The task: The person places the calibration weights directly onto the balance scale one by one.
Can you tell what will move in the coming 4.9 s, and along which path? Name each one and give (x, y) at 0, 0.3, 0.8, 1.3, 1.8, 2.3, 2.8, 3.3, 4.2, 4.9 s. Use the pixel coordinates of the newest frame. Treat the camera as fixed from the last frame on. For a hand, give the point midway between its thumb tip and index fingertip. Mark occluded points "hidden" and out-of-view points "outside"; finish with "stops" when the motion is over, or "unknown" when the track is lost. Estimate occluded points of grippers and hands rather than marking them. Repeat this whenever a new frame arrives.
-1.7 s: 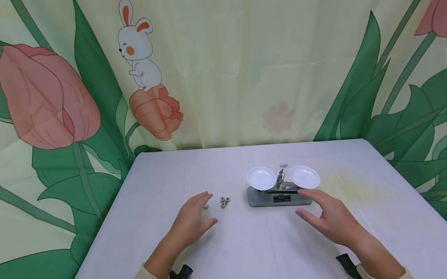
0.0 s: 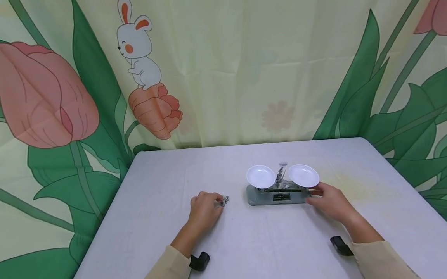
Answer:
small metal calibration weight: (222, 204) (222, 203) (222, 203) (221, 203) (222, 203) (221, 204) (221, 201) (225, 193) (243, 177) (251, 175)
left hand: (224, 206) (225, 206) (226, 207) (225, 207) (225, 208) (225, 209) (225, 204) (228, 196) (247, 179) (255, 177)

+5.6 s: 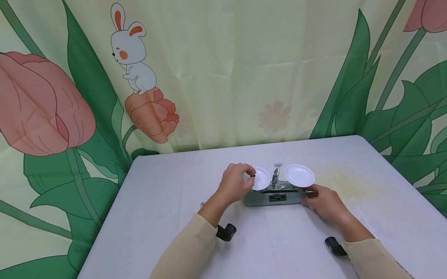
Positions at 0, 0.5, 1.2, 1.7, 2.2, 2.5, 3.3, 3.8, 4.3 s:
left hand: (257, 177) (257, 177) (257, 179) (257, 180) (256, 179) (253, 179) (230, 187) (224, 198) (224, 200)

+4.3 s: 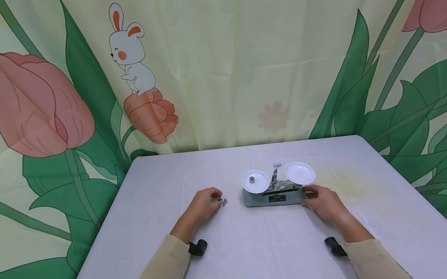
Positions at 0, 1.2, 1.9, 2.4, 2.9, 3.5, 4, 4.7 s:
small metal calibration weight: (220, 200) (222, 193) (238, 182) (252, 178) (257, 177) stops
left hand: (224, 201) (226, 194) (243, 185) (256, 180) (261, 179) (264, 179) stops

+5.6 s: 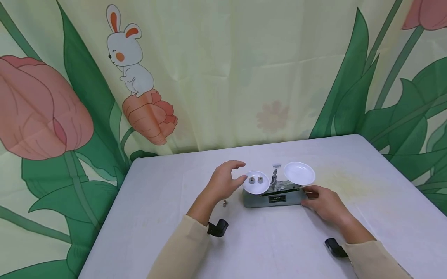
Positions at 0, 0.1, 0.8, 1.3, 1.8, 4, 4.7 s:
smaller metal calibration weight: (226, 201) (226, 201) (226, 201) (226, 201) (226, 199) (227, 189) (239, 184)
left hand: (248, 172) (245, 172) (231, 190) (230, 199) (230, 201) (231, 190) (243, 185)

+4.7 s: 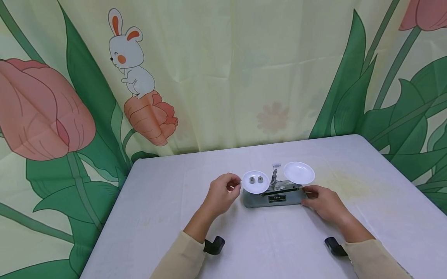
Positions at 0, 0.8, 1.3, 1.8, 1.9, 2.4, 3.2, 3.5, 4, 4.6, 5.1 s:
smaller metal calibration weight: (239, 184) (254, 185) stops
left hand: (243, 185) (258, 186) (260, 186) (261, 186) (261, 186) (261, 186) (259, 186) (246, 183) (229, 192) (228, 203) (229, 207)

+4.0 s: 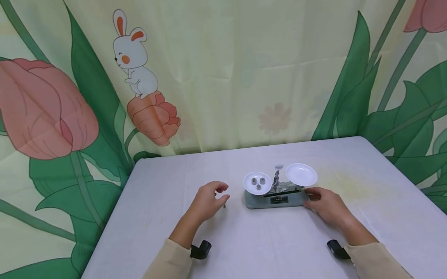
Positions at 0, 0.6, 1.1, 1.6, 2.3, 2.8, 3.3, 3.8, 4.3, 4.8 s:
tiny metal calibration weight: (225, 206) (226, 205) (226, 204) (229, 206) (233, 193) (238, 182) (250, 174) (255, 172) stops
left hand: (230, 193) (230, 205) (231, 208) (233, 208) (237, 195) (241, 183) (254, 175) (259, 174) stops

